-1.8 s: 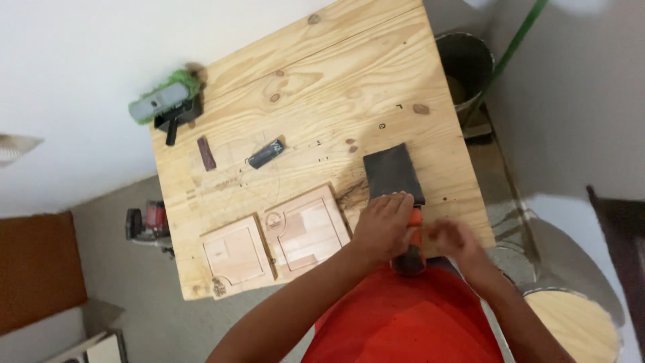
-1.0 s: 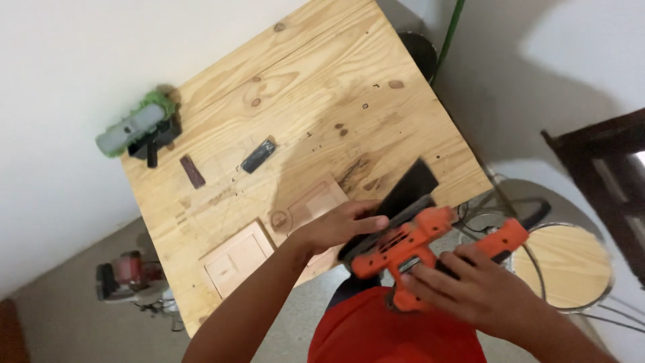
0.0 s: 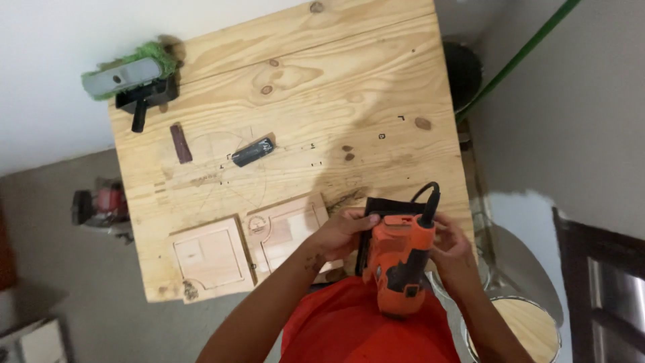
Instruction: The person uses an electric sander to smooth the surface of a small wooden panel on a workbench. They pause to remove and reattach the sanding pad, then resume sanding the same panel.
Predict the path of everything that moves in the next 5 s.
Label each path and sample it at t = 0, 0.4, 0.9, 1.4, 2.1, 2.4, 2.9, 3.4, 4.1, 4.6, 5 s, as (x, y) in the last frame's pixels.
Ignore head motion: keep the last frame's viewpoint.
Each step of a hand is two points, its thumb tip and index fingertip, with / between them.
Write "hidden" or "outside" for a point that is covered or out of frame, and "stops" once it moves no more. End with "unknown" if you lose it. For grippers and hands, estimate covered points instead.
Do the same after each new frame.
orange electric sander: (401, 257) (402, 238) (384, 233) (388, 237) (391, 236) (389, 242) (383, 237) (387, 238) (393, 238) (402, 236) (404, 232)
black sandpaper sheet: (383, 209) (401, 199) (372, 195) (375, 200) (377, 198) (370, 204) (366, 202) (393, 204) (404, 202) (416, 203) (414, 201)
left hand: (382, 216)/(384, 220) (394, 205)/(395, 200) (372, 197)/(385, 195) (352, 208)/(354, 211) (360, 231)/(357, 241) (367, 251)/(359, 247) (350, 213)/(356, 203) (390, 203)/(395, 207) (399, 207)/(400, 205) (402, 203)/(407, 204) (404, 205)/(406, 204)
right hand: (417, 244)/(427, 214) (419, 213)/(424, 202) (396, 193)/(392, 193) (404, 203)/(404, 198) (405, 207)/(402, 195) (402, 204)/(396, 202) (417, 207)/(396, 199) (409, 204)/(401, 203) (410, 205)/(408, 199) (424, 205)/(417, 201) (423, 202)/(416, 197)

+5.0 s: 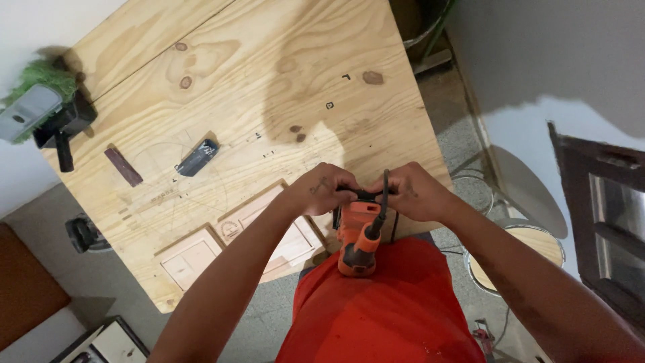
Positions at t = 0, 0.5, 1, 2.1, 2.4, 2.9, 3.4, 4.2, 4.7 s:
orange electric sander: (360, 234) (357, 230) (360, 227) (348, 233) (352, 229) (359, 231) (355, 239) (372, 238) (382, 231)
black sandpaper sheet: (365, 196) (365, 191) (371, 190) (352, 194) (355, 191) (359, 195) (340, 199) (352, 203) (359, 198)
left hand: (356, 200)/(361, 196) (359, 192)/(360, 191) (362, 191)/(361, 190) (338, 195)/(325, 200) (346, 195)/(345, 192) (356, 195)/(352, 196) (354, 203)/(350, 207) (336, 226)/(334, 219) (349, 237)/(352, 243)
right hand: (371, 199)/(363, 193) (370, 193)/(367, 190) (380, 192)/(361, 189) (367, 196)/(361, 192) (368, 196)/(361, 190) (361, 198)/(361, 198) (353, 203)/(380, 206) (378, 198)/(384, 210) (385, 195)/(392, 207)

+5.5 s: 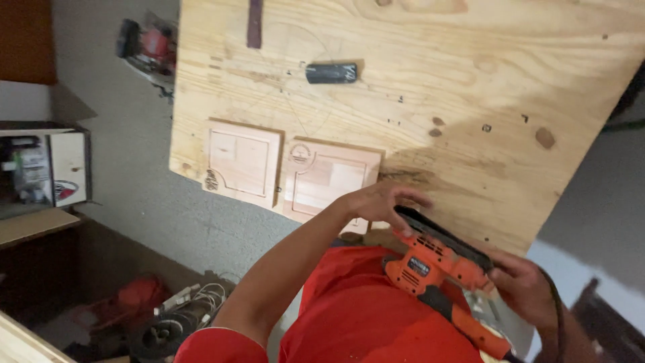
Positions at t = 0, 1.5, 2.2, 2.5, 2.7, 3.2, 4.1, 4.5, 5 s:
orange electric sander: (438, 267) (417, 245) (450, 231) (452, 232) (451, 235) (446, 236) (451, 237) (452, 242) (454, 243)
black sandpaper sheet: (443, 234) (454, 218) (474, 195) (473, 194) (472, 197) (469, 197) (473, 199) (479, 207) (482, 206)
left hand: (411, 234)/(432, 207) (404, 206)/(416, 187) (410, 236)/(413, 214) (424, 227)/(421, 222) (412, 222)/(412, 221) (413, 189)/(426, 180) (467, 192)/(472, 196) (476, 203)/(471, 212) (477, 200)/(462, 206)
right hand: (488, 271)/(471, 248) (446, 239)/(447, 218) (478, 214)/(481, 195) (477, 214)/(478, 194) (476, 217)/(479, 197) (474, 222)/(477, 205) (488, 205)/(469, 195) (483, 213)/(465, 206) (492, 211)/(468, 202)

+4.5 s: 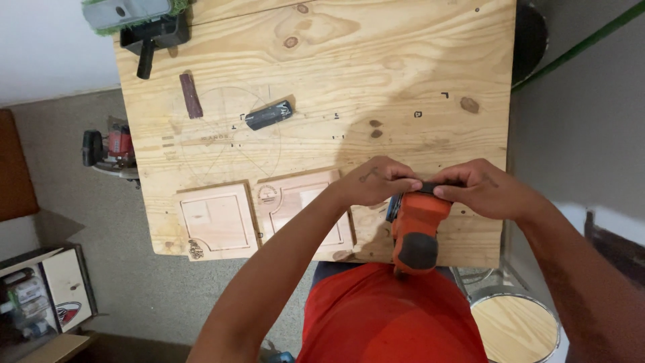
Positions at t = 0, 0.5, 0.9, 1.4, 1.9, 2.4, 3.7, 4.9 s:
orange electric sander: (417, 228) (421, 228) (421, 223) (419, 232) (419, 232) (423, 232) (430, 235) (426, 227)
black sandpaper sheet: (427, 188) (431, 185) (425, 185) (422, 192) (425, 191) (431, 194) (438, 196) (431, 192)
left hand: (420, 185)/(423, 195) (424, 182)/(415, 192) (389, 206)/(395, 195) (384, 187)/(381, 197) (421, 198)/(430, 196) (418, 197)/(399, 209) (423, 205)/(421, 197) (413, 197)/(421, 186)
right hand: (434, 192)/(418, 191) (439, 187)/(420, 187) (444, 188)/(430, 188) (439, 192)/(425, 192) (432, 194)/(418, 191) (447, 194)/(429, 192) (450, 197)/(434, 192) (447, 195)/(434, 188)

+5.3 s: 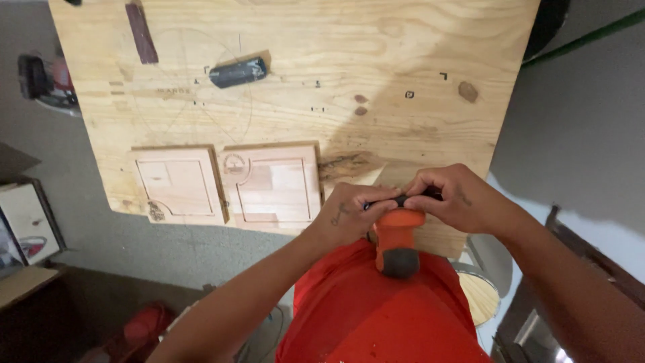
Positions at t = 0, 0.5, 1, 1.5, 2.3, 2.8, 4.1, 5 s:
orange electric sander: (397, 237) (405, 236) (409, 243) (406, 249) (410, 245) (406, 249) (402, 240) (400, 235)
black sandpaper sheet: (401, 201) (412, 202) (427, 206) (428, 206) (429, 207) (425, 205) (420, 208) (409, 197)
left hand: (394, 203)/(403, 188) (351, 199)/(371, 200) (396, 216)/(415, 197) (411, 215)/(419, 196) (386, 230)/(407, 210) (401, 207)/(402, 210) (401, 208)/(414, 199) (369, 218)/(383, 218)
right hand: (404, 202)/(408, 203) (425, 211)/(434, 211) (433, 216)/(416, 203) (426, 210)/(429, 201) (482, 227)/(428, 192) (470, 225)/(426, 190) (427, 216)/(418, 204) (424, 208)/(422, 211)

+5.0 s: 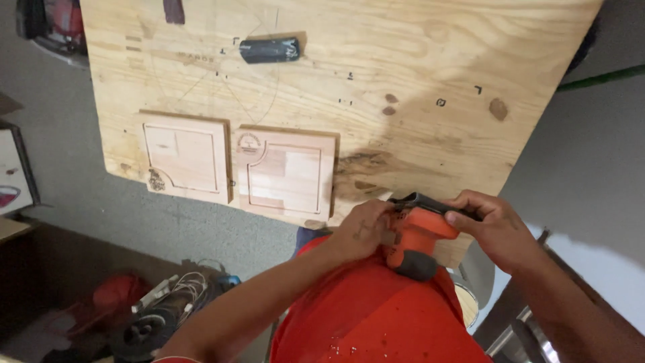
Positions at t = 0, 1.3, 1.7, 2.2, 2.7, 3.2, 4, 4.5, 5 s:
orange electric sander: (416, 238) (415, 240) (413, 245) (417, 234) (418, 238) (421, 233) (348, 309) (263, 347) (335, 290)
black sandpaper sheet: (431, 203) (449, 203) (448, 203) (447, 202) (445, 204) (446, 195) (313, 264) (234, 298) (355, 273)
left hand: (388, 217)/(400, 219) (418, 206)/(426, 206) (432, 209)/(433, 206) (432, 202)/(425, 194) (422, 205)/(421, 207) (446, 201)/(446, 193) (277, 268)/(313, 227) (192, 342)/(203, 294) (331, 287)/(352, 263)
right hand: (446, 215)/(443, 218) (451, 211)/(454, 220) (456, 214)/(462, 227) (458, 213)/(448, 200) (456, 210)/(449, 195) (459, 201)/(454, 190) (335, 332)/(353, 335) (313, 359)/(282, 340) (372, 297)/(369, 294)

